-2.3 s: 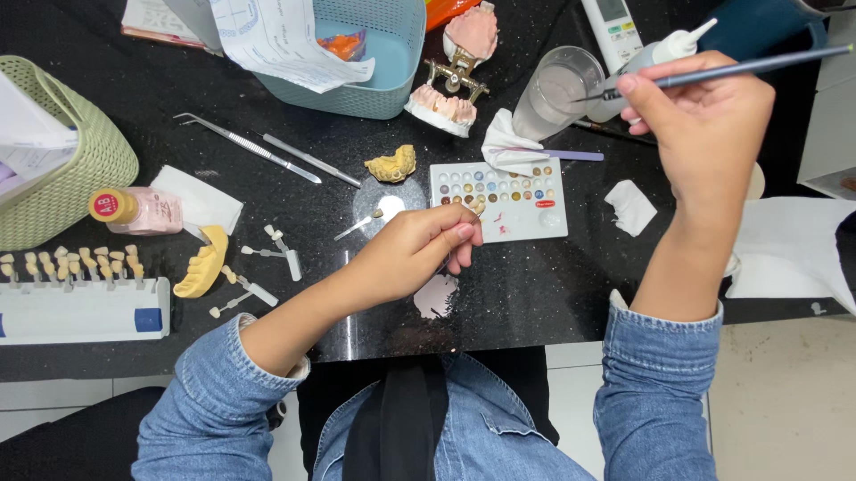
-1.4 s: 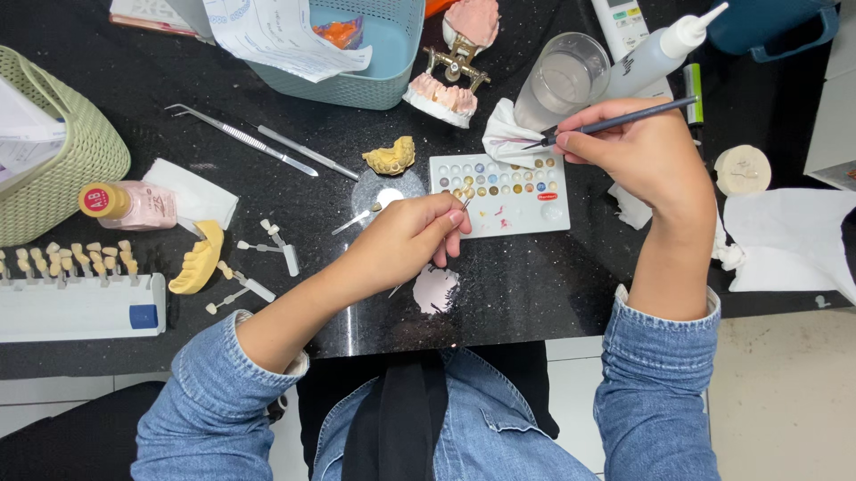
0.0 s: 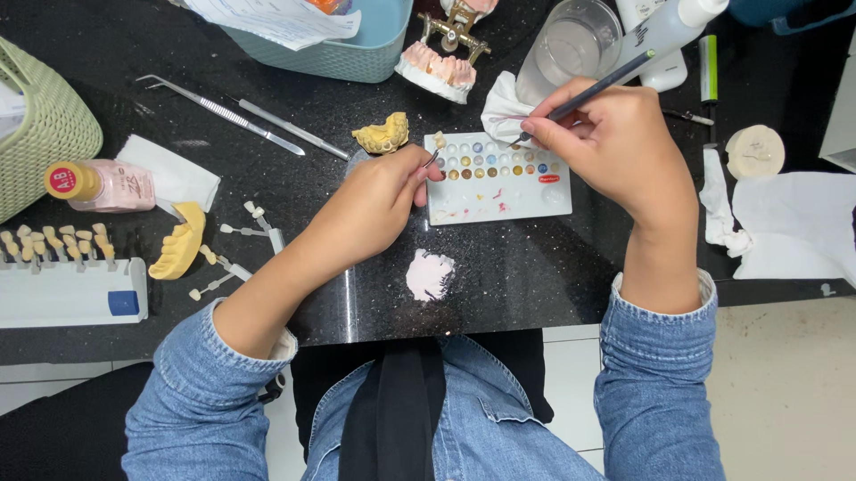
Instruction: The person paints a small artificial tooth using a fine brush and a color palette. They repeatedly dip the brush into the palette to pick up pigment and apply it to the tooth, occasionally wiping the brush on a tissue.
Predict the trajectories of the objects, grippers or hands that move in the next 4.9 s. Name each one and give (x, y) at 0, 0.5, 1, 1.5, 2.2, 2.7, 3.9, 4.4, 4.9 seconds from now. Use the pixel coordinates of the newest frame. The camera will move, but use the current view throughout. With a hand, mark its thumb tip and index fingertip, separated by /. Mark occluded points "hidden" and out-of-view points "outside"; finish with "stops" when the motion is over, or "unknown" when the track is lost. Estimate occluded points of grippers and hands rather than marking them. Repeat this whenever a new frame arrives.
fine paintbrush with blue-gray handle: (580, 99) (570, 106) (638, 69) (624, 207) (626, 211) (618, 217) stops
small artificial tooth: (439, 140) (454, 153) (461, 158) (455, 194) (450, 179) stops
metal locking tweezers: (431, 160) (442, 166) (442, 169) (429, 200) (429, 187) stops
left hand: (421, 169)/(429, 180) (415, 183)/(435, 176) (435, 181)/(431, 175) (427, 208)/(420, 196) (423, 197)/(426, 180) (421, 194)/(431, 173) (407, 191)/(432, 172) stops
right hand: (534, 124)/(540, 115) (527, 130)/(535, 120) (578, 99)/(586, 97) (550, 203)/(566, 187) (533, 189)/(553, 189) (516, 200)/(539, 199) (515, 197)/(534, 196) stops

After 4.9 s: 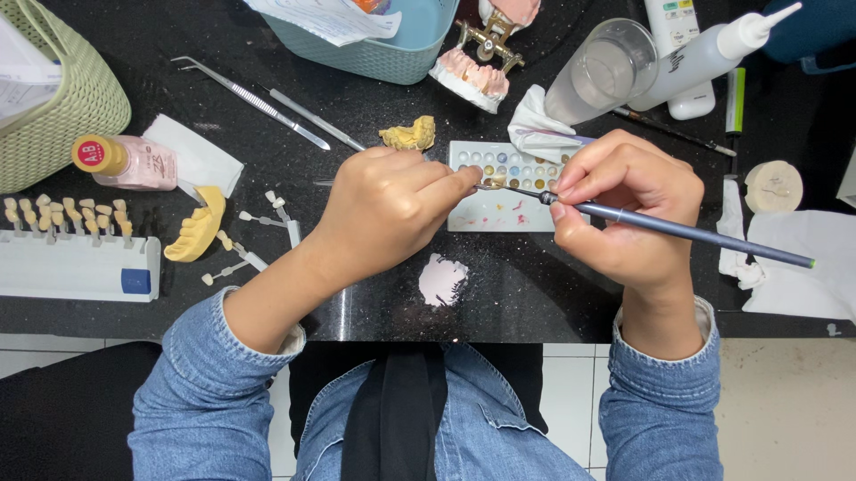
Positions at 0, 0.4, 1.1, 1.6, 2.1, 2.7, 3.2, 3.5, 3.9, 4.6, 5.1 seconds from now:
fine paintbrush with blue-gray handle: (661, 226) (660, 223) (661, 221) (655, 222) (660, 222) (660, 223) (666, 218) (663, 220) (663, 223) (643, 224) (642, 222)
left hand: (450, 194)/(473, 175) (462, 202)/(469, 185) (462, 203)/(470, 184) (463, 203)/(471, 184) (463, 205)/(471, 186) (465, 205)/(472, 187) (467, 208)/(475, 191) (468, 208)/(475, 193) (467, 208)/(473, 192) (468, 210)/(465, 211) (468, 209)/(467, 207)

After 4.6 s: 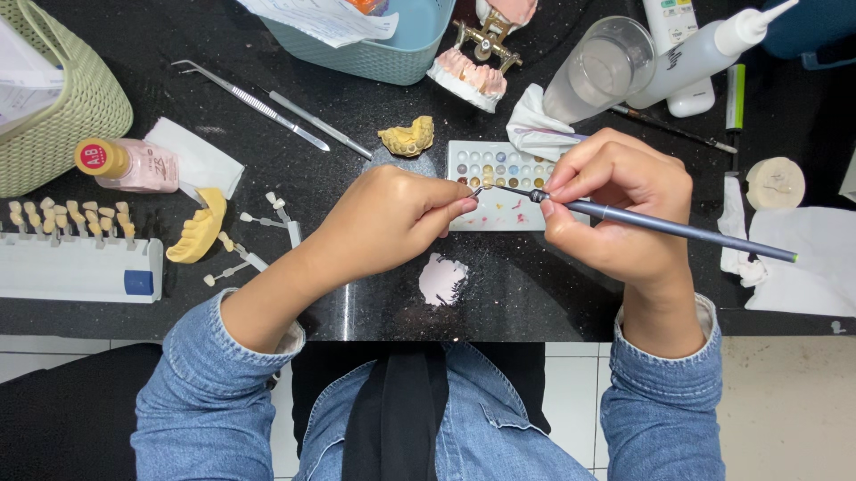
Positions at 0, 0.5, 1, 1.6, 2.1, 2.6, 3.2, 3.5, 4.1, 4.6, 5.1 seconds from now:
fine paintbrush with blue-gray handle: (645, 222) (644, 219) (648, 214) (649, 211) (654, 213) (652, 214) (656, 214) (652, 213) (667, 203) (516, 224) (471, 233)
small artificial tooth: (487, 182) (487, 180) (487, 181) (488, 181) (491, 186) (491, 189) (490, 189) (492, 188) (484, 172) (442, 110) (412, 90)
metal locking tweezers: (473, 194) (474, 192) (474, 193) (475, 193) (476, 196) (476, 198) (476, 198) (476, 198) (472, 183) (444, 159) (435, 161)
left hand: (469, 208)/(467, 209) (470, 207)/(469, 205) (470, 207)/(468, 207) (471, 208)/(470, 204) (467, 206)/(472, 196) (466, 205)/(471, 196) (466, 206)/(474, 196) (465, 205)/(471, 196) (467, 189)/(468, 179) (453, 148)/(461, 128) (436, 124)/(454, 109)
right hand: (544, 201)/(563, 200) (544, 203)/(563, 199) (546, 203)/(566, 198) (548, 200)/(568, 196) (551, 203)/(572, 201) (552, 205)/(571, 199) (554, 203)/(573, 201) (551, 203)/(570, 197) (583, 179)/(593, 175) (452, 211)/(476, 182) (429, 206)/(444, 185)

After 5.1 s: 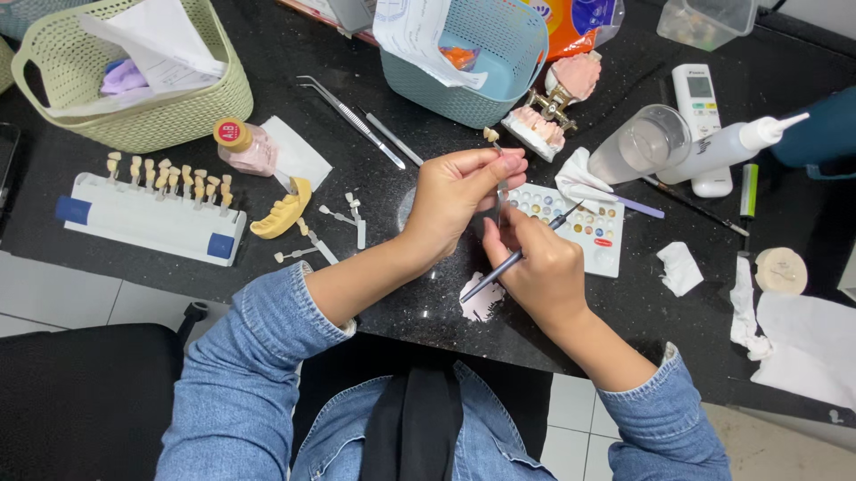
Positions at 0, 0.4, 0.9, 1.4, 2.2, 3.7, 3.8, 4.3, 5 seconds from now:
fine paintbrush with blue-gray handle: (520, 253) (524, 253) (527, 247) (537, 238) (465, 214) (644, 183) (636, 189) (601, 201) (664, 209)
small artificial tooth: (491, 135) (490, 133) (503, 124) hidden hidden (494, 153) (495, 169) (503, 200) (502, 199)
metal locking tweezers: (499, 191) (506, 192) (517, 177) (455, 124) (425, 111) (533, 199) (537, 207) (538, 210) (541, 214)
single tooth shade tab: hidden hidden hidden (428, 214) hidden (585, 155) (571, 172) (530, 182) (580, 181)
left hand: (507, 161)/(518, 155) (510, 159)/(520, 156) (520, 169)/(532, 158) (458, 109)/(474, 96) (432, 86)/(446, 77) (533, 184)/(537, 184) (535, 197)/(540, 197) (542, 215)/(544, 210) (539, 212)/(544, 208)
right hand: (488, 226)/(504, 211) (499, 222)/(506, 208) (510, 211)/(522, 185) (511, 208)/(510, 178) (454, 227)/(451, 208) (603, 159)/(590, 149) (587, 175)/(584, 161) (546, 200)/(556, 187) (595, 190)/(593, 193)

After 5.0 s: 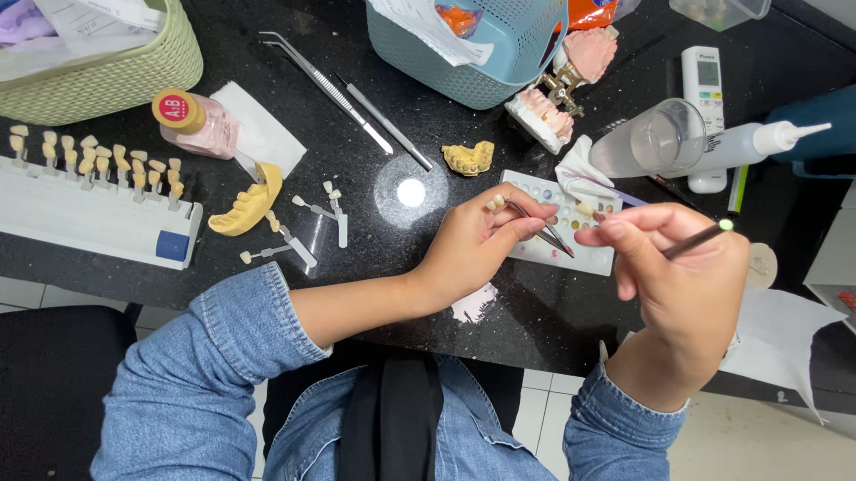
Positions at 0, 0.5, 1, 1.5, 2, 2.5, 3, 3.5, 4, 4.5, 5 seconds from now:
fine paintbrush with blue-gray handle: (679, 249) (592, 218) (580, 228) (675, 211) (512, 211) (749, 271) (743, 327) (735, 318) (710, 312) (695, 309) (692, 306)
small artificial tooth: (494, 204) (494, 208) (493, 205) (429, 125) (508, 104) (572, 236) (567, 240) (575, 240) (563, 232) (561, 227) (563, 226)
metal locking tweezers: (536, 226) (530, 215) (524, 215) (506, 154) (484, 197) (525, 231) (529, 235) (541, 237) (540, 233) stops
single tooth shade tab: (599, 216) (528, 207) (521, 206) (611, 173) (482, 227) hidden hidden hidden hidden hidden hidden
left hand: (534, 224)/(540, 219) (525, 229)/(539, 216) (524, 227)/(535, 215) (496, 147)/(507, 139) (508, 168)/(511, 176) (519, 238)/(542, 223) (512, 242)/(537, 225) (517, 239)/(546, 231) (516, 231)/(541, 223) (514, 226)/(546, 215) (515, 226)/(545, 215)
right hand: (605, 215)/(600, 215) (549, 217)/(557, 205) (539, 220)/(538, 209) (622, 194)/(611, 181) (505, 208)/(503, 207) (783, 256)/(704, 264) (738, 305)/(684, 287) (705, 268)/(675, 265) (659, 252)/(645, 266) (636, 244)/(633, 263) (634, 238)/(634, 262)

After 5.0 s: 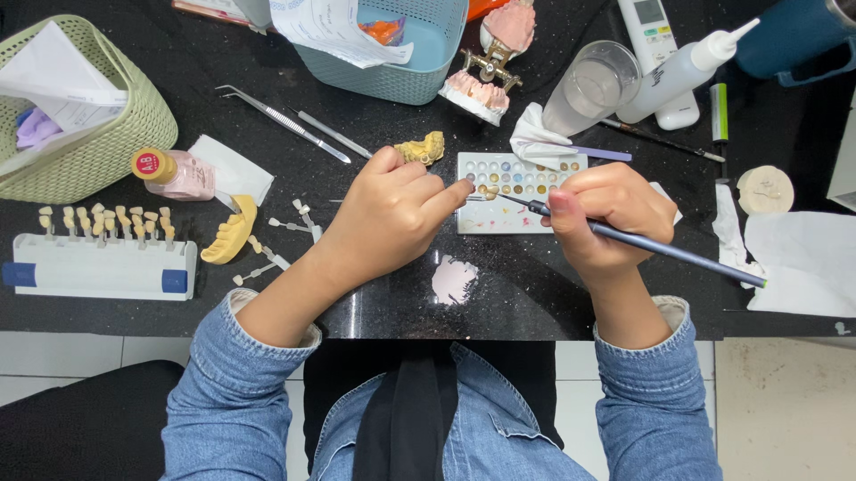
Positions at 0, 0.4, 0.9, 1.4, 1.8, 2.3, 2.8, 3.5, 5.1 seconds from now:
fine paintbrush with blue-gray handle: (631, 239) (632, 237) (627, 232) (629, 230) (625, 230) (628, 229) (642, 225) (649, 232) hidden
small artificial tooth: (488, 191) (487, 193) (487, 190) (485, 190) (484, 191) (485, 190) (485, 191) (487, 192) (463, 167)
metal locking tweezers: (465, 199) (465, 199) (464, 198) (464, 199) (464, 200) (463, 199) (462, 200) (466, 199) (443, 183)
left hand: (444, 202)/(467, 185) (442, 202)/(467, 184) (444, 204)/(465, 185) (444, 205)/(465, 186) (443, 204)/(464, 186) (444, 203)/(463, 185) (444, 204)/(465, 185) (446, 206)/(464, 189) (440, 188)/(442, 177)
right hand: (553, 185)/(565, 209) (555, 182)/(564, 207) (552, 179)/(561, 204) (552, 178)/(564, 202) (547, 181)/(560, 202) (551, 178)/(566, 201) (566, 172)/(573, 199) (582, 184)/(581, 196) outside

